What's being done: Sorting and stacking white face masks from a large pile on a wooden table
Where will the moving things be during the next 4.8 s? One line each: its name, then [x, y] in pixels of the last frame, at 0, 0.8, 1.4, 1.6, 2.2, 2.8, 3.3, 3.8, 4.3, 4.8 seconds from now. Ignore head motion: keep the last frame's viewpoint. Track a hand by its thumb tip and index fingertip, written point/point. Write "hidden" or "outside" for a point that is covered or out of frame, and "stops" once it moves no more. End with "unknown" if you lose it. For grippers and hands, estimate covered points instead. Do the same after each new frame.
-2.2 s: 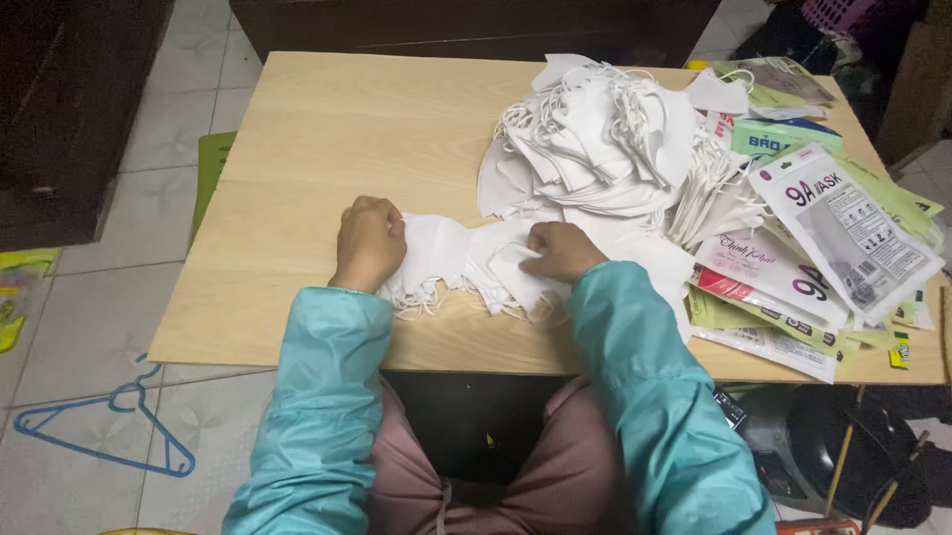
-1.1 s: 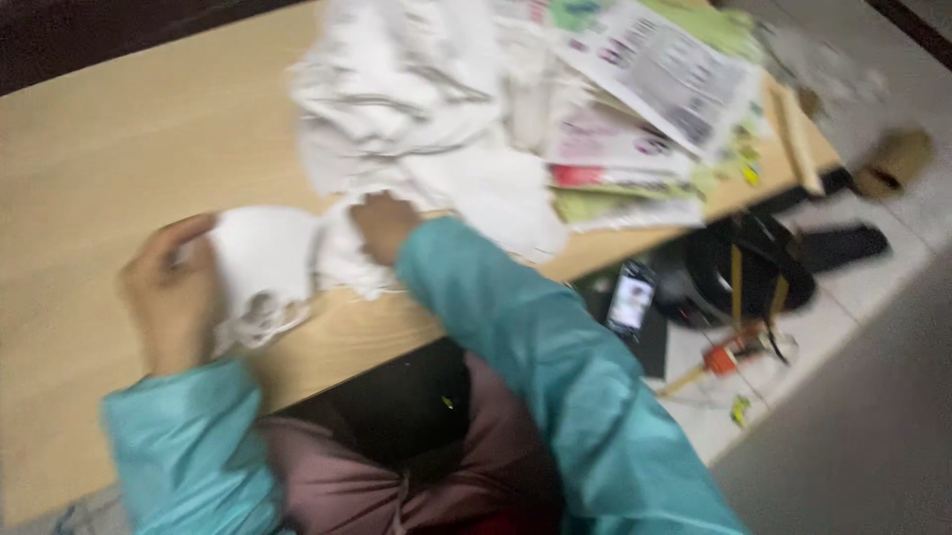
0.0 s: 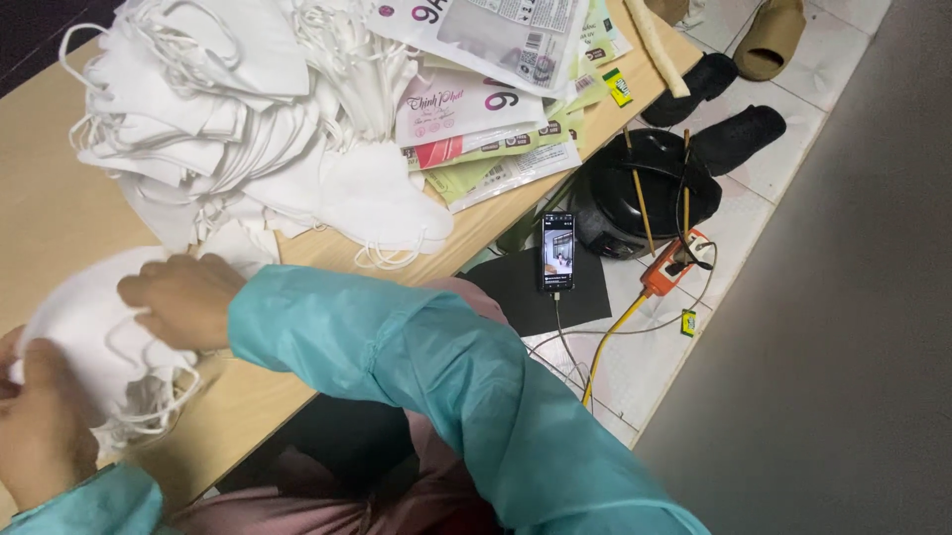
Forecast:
stack of white face masks: [97, 349] [54, 341] [118, 326] [97, 327] [9, 353] [105, 330] [26, 341] [31, 337] [138, 334] [116, 340]
white face mask: [92, 315] [45, 318] hidden hidden hidden hidden hidden hidden hidden hidden
white face mask: hidden [205, 298] [111, 302] [104, 306] [1, 333] hidden hidden hidden hidden hidden
white face mask: hidden hidden hidden hidden [232, 286] [119, 304] [23, 322] hidden hidden hidden
white face mask: hidden hidden hidden hidden hidden hidden [230, 290] [224, 277] [149, 312] [115, 325]
left hand: [46, 350]/[34, 333] outside [75, 308]/[63, 301] [30, 331]/[23, 316] outside [69, 313]/[61, 313] outside outside [80, 318]/[80, 313] [29, 351]/[28, 347]
right hand: [139, 319]/[142, 305] [232, 285]/[210, 280] [162, 308]/[143, 298] [178, 299]/[154, 289] [261, 268]/[255, 259] [175, 292]/[159, 281] [265, 290]/[243, 264] [241, 261]/[231, 251] [198, 296]/[180, 287] [259, 277]/[242, 234]

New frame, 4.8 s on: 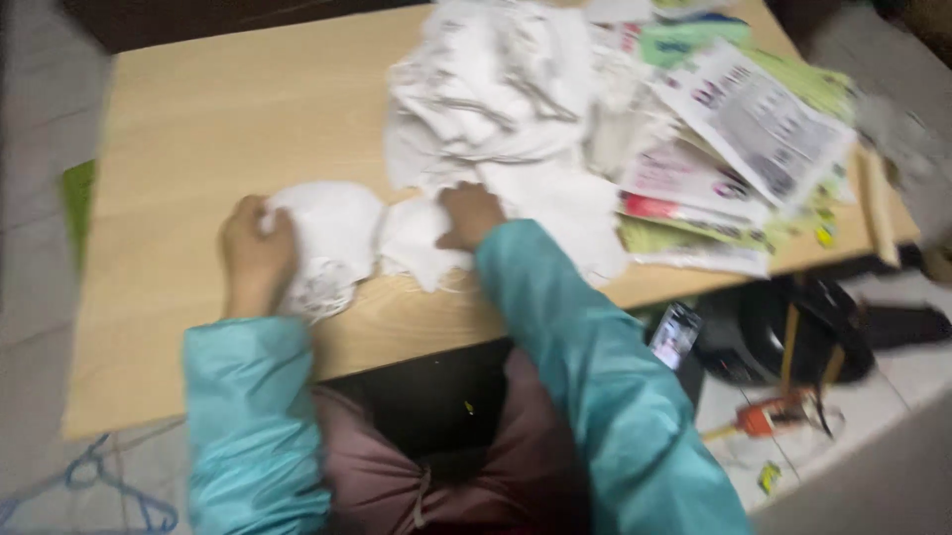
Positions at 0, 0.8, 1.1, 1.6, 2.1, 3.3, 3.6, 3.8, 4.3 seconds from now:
stack of white face masks: [327, 235] [307, 238] [305, 217] [357, 237] [345, 219] [322, 223] [333, 232] stops
white face mask: [421, 238] [415, 237] [378, 194] [365, 226] [350, 209] hidden hidden hidden hidden
white face mask: hidden hidden hidden hidden [411, 230] [411, 230] [411, 230] [405, 231] [417, 198]
left hand: [279, 212]/[276, 208] [265, 215]/[260, 225] [267, 216]/[273, 195] [338, 217]/[317, 173] [305, 209]/[320, 191] [273, 204]/[271, 195] [289, 208]/[285, 200] [289, 210]/[285, 204] [298, 213]/[290, 206]
right hand: [437, 241]/[440, 201] [446, 216]/[416, 197] [415, 170]/[414, 169] [387, 202]/[392, 197] [437, 256]/[438, 203] [429, 226]/[432, 191] [423, 235]/[430, 210] [428, 231]/[430, 221] [430, 189]/[431, 184]

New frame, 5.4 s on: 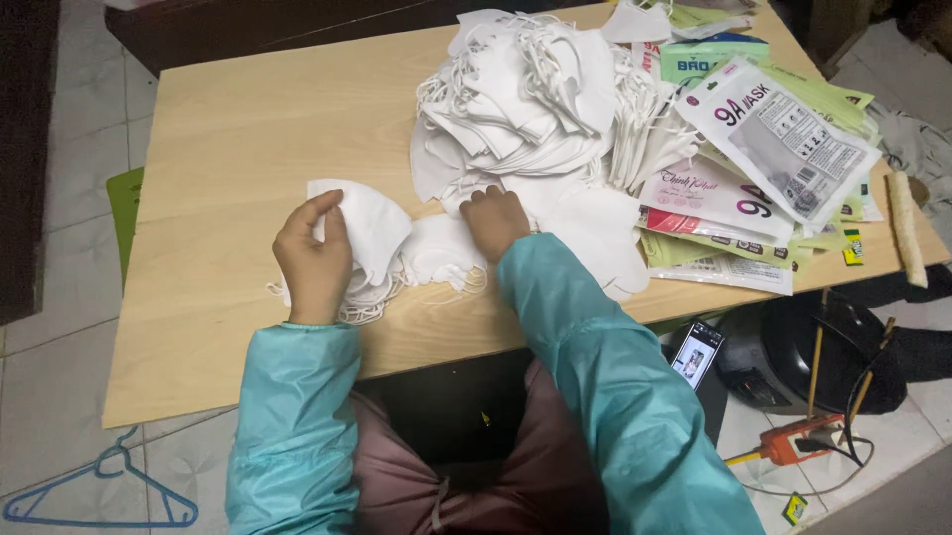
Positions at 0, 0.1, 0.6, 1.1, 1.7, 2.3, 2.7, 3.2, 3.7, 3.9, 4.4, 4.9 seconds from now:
stack of white face masks: [361, 238] [357, 239] [357, 244] [365, 229] [352, 226] [364, 222] [355, 227] [353, 241] [349, 242] [350, 237] [344, 227] [350, 228]
white face mask: [443, 245] [443, 245] [422, 207] [366, 216] hidden hidden hidden hidden hidden hidden hidden hidden
white face mask: hidden hidden hidden [443, 245] [440, 229] [378, 209] [357, 216] hidden hidden hidden hidden hidden
white face mask: hidden hidden hidden hidden hidden hidden [486, 254] [486, 254] [486, 254] [486, 254] [474, 260] [473, 197]
left hand: [335, 212]/[342, 194] [330, 209]/[334, 192] [354, 198]/[366, 197] [329, 212]/[323, 185] [326, 217]/[334, 196] [340, 210]/[342, 207] [333, 223]/[341, 198] [322, 223]/[314, 249] [316, 223]/[306, 239] [314, 218]/[310, 210] [302, 214]/[304, 208] [305, 217]/[313, 200]
right hand: [479, 218]/[468, 214] [471, 212]/[468, 206] [466, 179]/[464, 178] [461, 235]/[468, 206] [467, 214]/[460, 202] [417, 209]/[437, 219] [453, 249]/[464, 211] [466, 244]/[457, 232] [459, 238]/[450, 231] [465, 239]/[458, 231] [481, 258]/[478, 219] [443, 185]/[444, 177]

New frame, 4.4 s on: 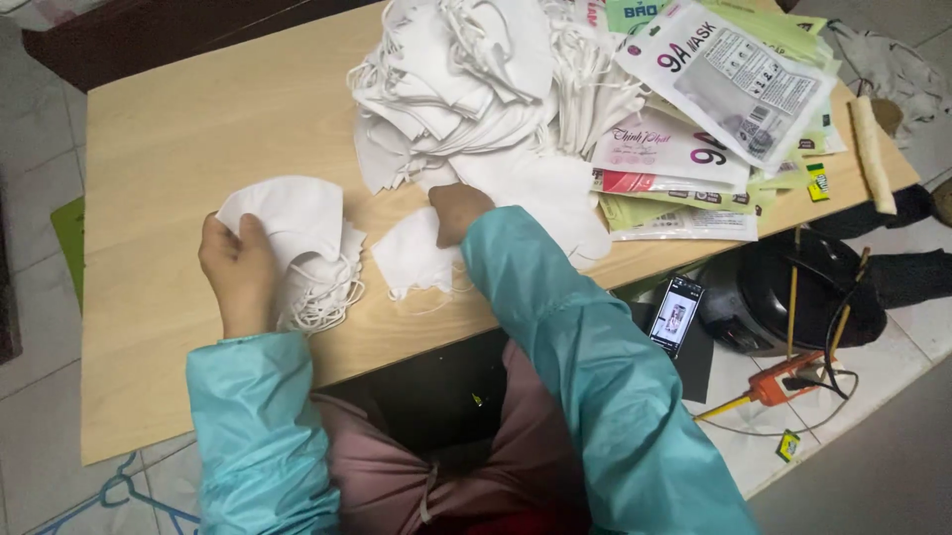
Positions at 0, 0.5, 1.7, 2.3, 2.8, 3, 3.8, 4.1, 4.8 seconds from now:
stack of white face masks: [290, 230] [292, 231] [293, 233] [297, 242] [299, 247] [299, 259] [67, 246] [135, 236] [252, 237]
small pile of white face masks: hidden hidden hidden hidden hidden hidden [285, 272] [342, 266] [398, 240]
white face mask: [416, 250] [382, 188] [325, 222] hidden hidden hidden hidden hidden hidden
white face mask: hidden [419, 262] [405, 265] [380, 227] [317, 235] [297, 247] hidden hidden hidden
left hand: [242, 223]/[244, 216] [240, 227]/[246, 207] [252, 235]/[252, 212] [236, 206]/[269, 213] [263, 229]/[264, 248] [257, 233]/[245, 258] outside/[12, 261] [69, 244]/[86, 228] [192, 242]/[196, 237]
right hand: [441, 242]/[434, 202] [380, 174]/[382, 165] [419, 240]/[409, 226] [380, 201]/[379, 193] [353, 220]/[359, 206] [376, 216]/[383, 204] [240, 326]/[236, 291] [328, 309]/[313, 269] [407, 240]/[408, 190]

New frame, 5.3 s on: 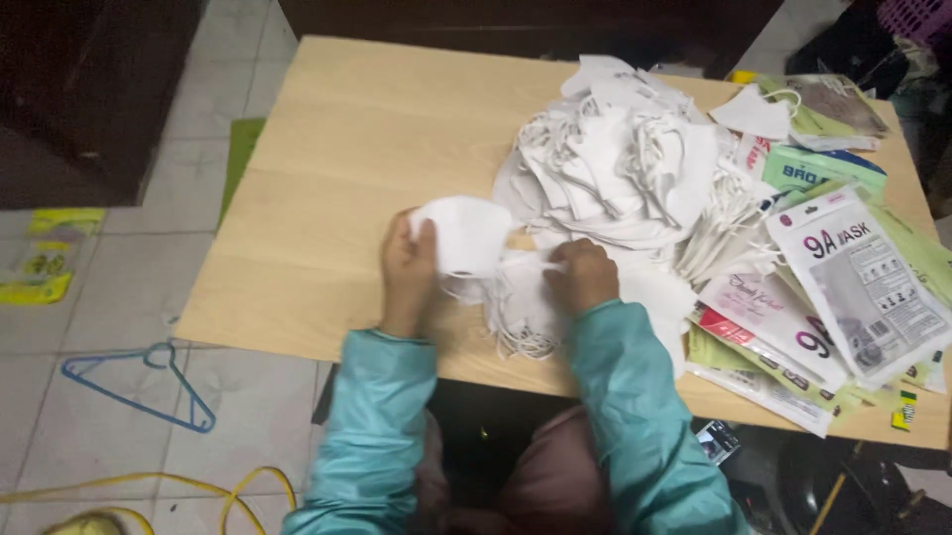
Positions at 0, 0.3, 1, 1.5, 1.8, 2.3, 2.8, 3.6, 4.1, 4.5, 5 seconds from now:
stack of white face masks: [464, 235] [462, 249] [452, 248] [446, 243] [464, 246] [466, 267] [463, 251] [465, 251] [460, 250] [460, 250] [448, 244]
white face mask: [528, 282] [544, 287] [456, 244] hidden hidden hidden hidden hidden hidden hidden hidden
white face mask: hidden hidden [528, 286] [514, 272] [501, 267] [481, 267] [468, 249] hidden hidden hidden hidden
left hand: [424, 222]/[427, 208] [430, 237]/[452, 219] [413, 226]/[419, 213] [404, 228]/[417, 214] [435, 225]/[436, 224] [448, 244]/[446, 239] [426, 232]/[430, 221] [428, 230]/[434, 221] [422, 231]/[431, 221] [418, 234]/[429, 220] [409, 230]/[421, 217]
right hand: [551, 274]/[554, 261] [565, 267]/[567, 257] [529, 282]/[548, 249] [539, 268]/[535, 256] [528, 267]/[526, 261] [514, 270]/[515, 261] [508, 305]/[533, 272] [508, 303]/[531, 264] [507, 301]/[534, 267] [513, 300]/[539, 261] [541, 283]/[543, 282]

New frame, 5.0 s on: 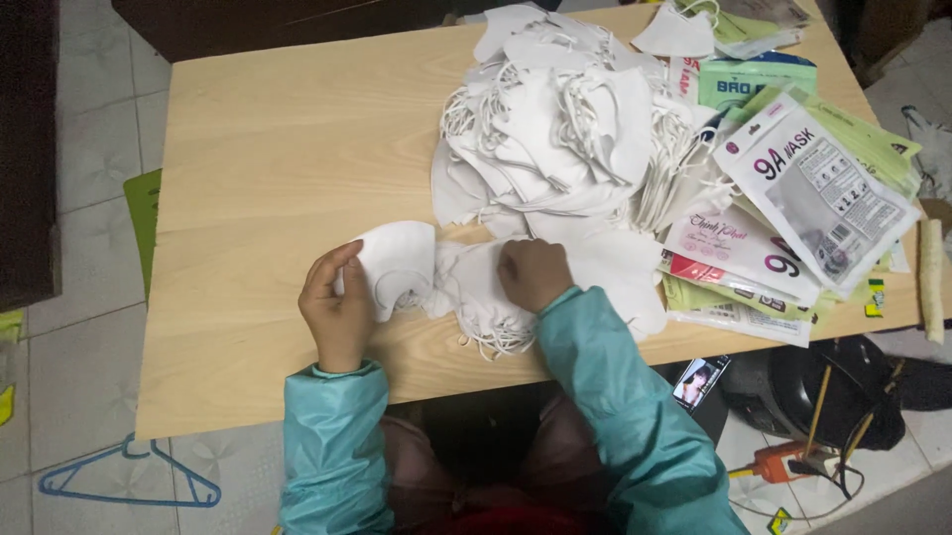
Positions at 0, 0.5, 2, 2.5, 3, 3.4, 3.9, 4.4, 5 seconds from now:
stack of white face masks: [396, 263] [400, 268] [372, 265] [391, 270] [407, 277] [417, 289] [428, 309] [388, 286] [404, 299]
white face mask: hidden hidden [489, 315] [489, 315] [488, 319] [487, 324] [451, 332] [389, 283] hidden
white face mask: hidden hidden hidden hidden hidden hidden hidden [494, 292] [481, 319]
left hand: [350, 260]/[358, 244] [361, 265]/[370, 250] [323, 260]/[327, 253] [349, 265]/[369, 252] [364, 270]/[383, 254] [387, 281]/[403, 267] [437, 305]/[434, 286] [346, 273]/[351, 259] [370, 280]/[391, 263]
right hand: [503, 269]/[506, 266] [482, 272]/[479, 227] [477, 284]/[487, 240] [487, 291]/[505, 260] [493, 295]/[495, 278] [477, 315]/[468, 304] [447, 302]/[446, 287] [504, 293]/[511, 257] [487, 314]/[487, 295]

